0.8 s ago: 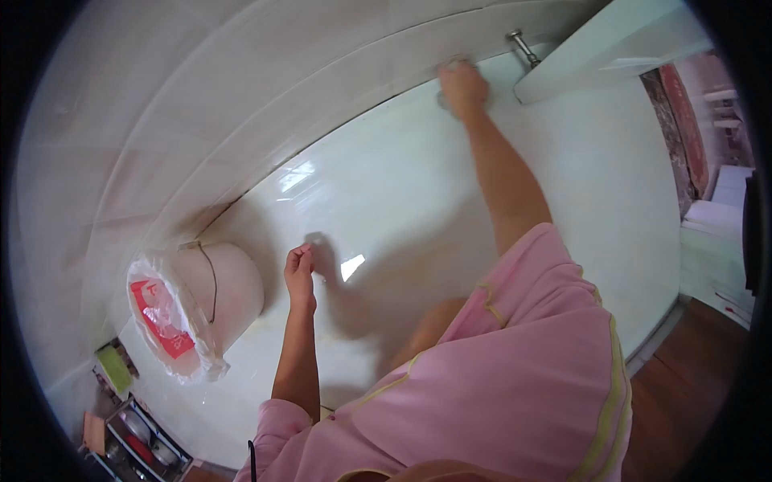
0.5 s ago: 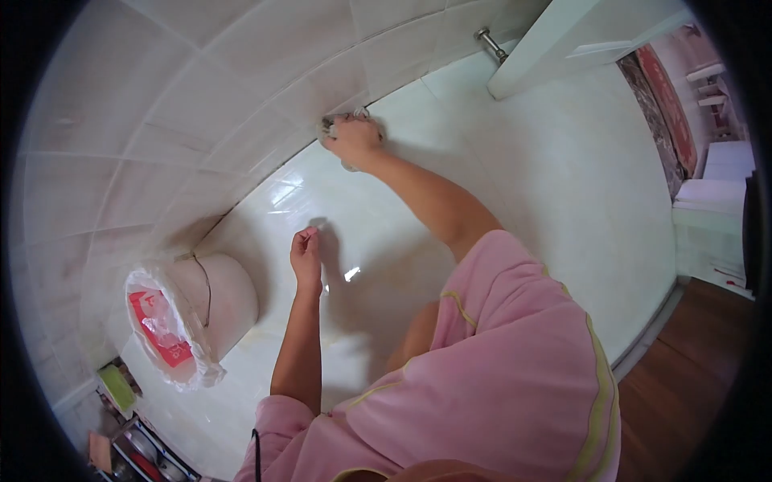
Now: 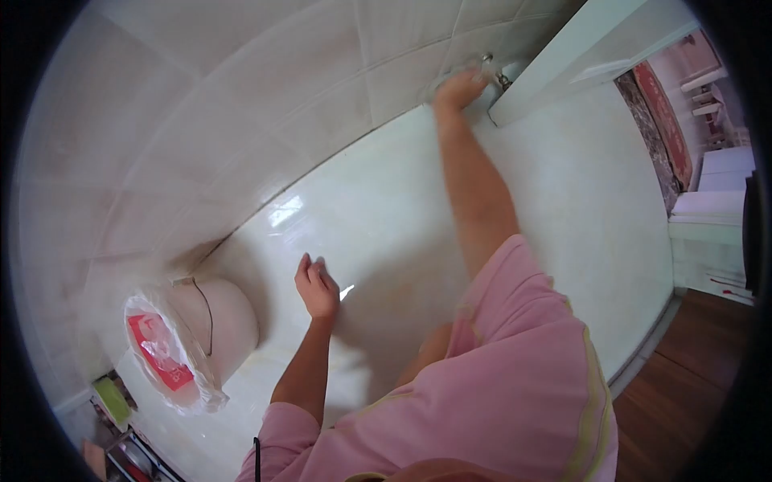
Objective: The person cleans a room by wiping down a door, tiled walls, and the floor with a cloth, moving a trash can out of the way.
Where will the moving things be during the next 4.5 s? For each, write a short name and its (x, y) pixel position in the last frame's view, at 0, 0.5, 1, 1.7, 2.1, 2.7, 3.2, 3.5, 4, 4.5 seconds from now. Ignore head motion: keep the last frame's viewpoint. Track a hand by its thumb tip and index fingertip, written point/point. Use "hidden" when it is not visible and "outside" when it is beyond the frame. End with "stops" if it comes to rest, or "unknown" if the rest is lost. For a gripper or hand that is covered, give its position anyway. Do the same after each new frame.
gray cleaning cloth: (464, 82) (442, 56) (419, 87) (410, 93) (428, 90) (408, 84) (404, 82) (409, 88) (404, 86) (391, 73)
left hand: (320, 269)/(318, 261) (265, 226)/(261, 212) (176, 37)/(188, 17) (152, 73)/(159, 49) (163, 70)/(175, 46) stops
right hand: (467, 67)/(481, 71) (432, 46)/(449, 50) (450, 33)/(459, 31) (428, 38)/(446, 42) (470, 35)/(473, 46) (449, 32)/(451, 41) (445, 28)/(442, 36) (448, 32)/(444, 39) (430, 14)/(439, 22) (389, 13)/(413, 20)

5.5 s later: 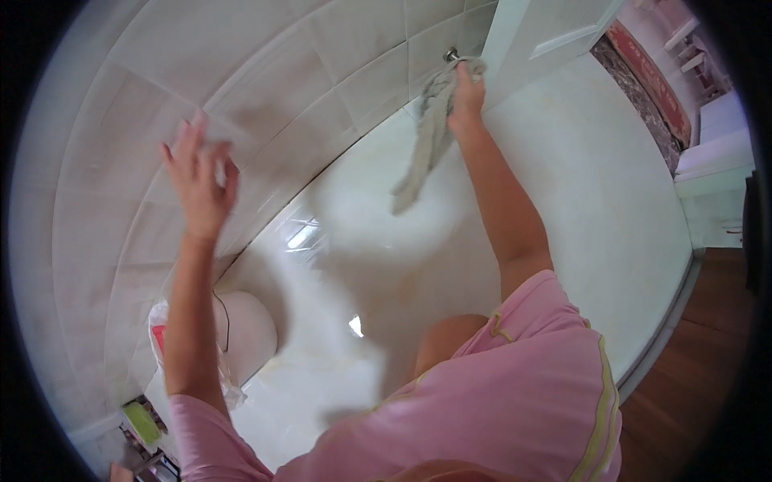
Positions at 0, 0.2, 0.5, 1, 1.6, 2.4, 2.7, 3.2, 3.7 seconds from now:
gray cleaning cloth: (434, 123) (439, 65) (447, 110) (426, 112) (382, 159) (452, 152) (384, 202) (383, 195) (363, 187)
left hand: (218, 153)/(221, 139) (208, 139)/(212, 119) (195, 99)/(192, 83) (195, 101)/(194, 89) (326, 320)/(324, 311) (330, 317)/(327, 309) (328, 319)/(324, 309) (294, 272)/(287, 268) (290, 245)/(283, 235)
right hand: (450, 61)/(449, 60) (442, 46)/(455, 47) (417, 83)/(421, 85) (429, 76)/(446, 76) (355, 149)/(366, 138) (455, 146)/(462, 123) (383, 216)/(393, 193) (398, 169)/(411, 156) (366, 202)/(356, 191)

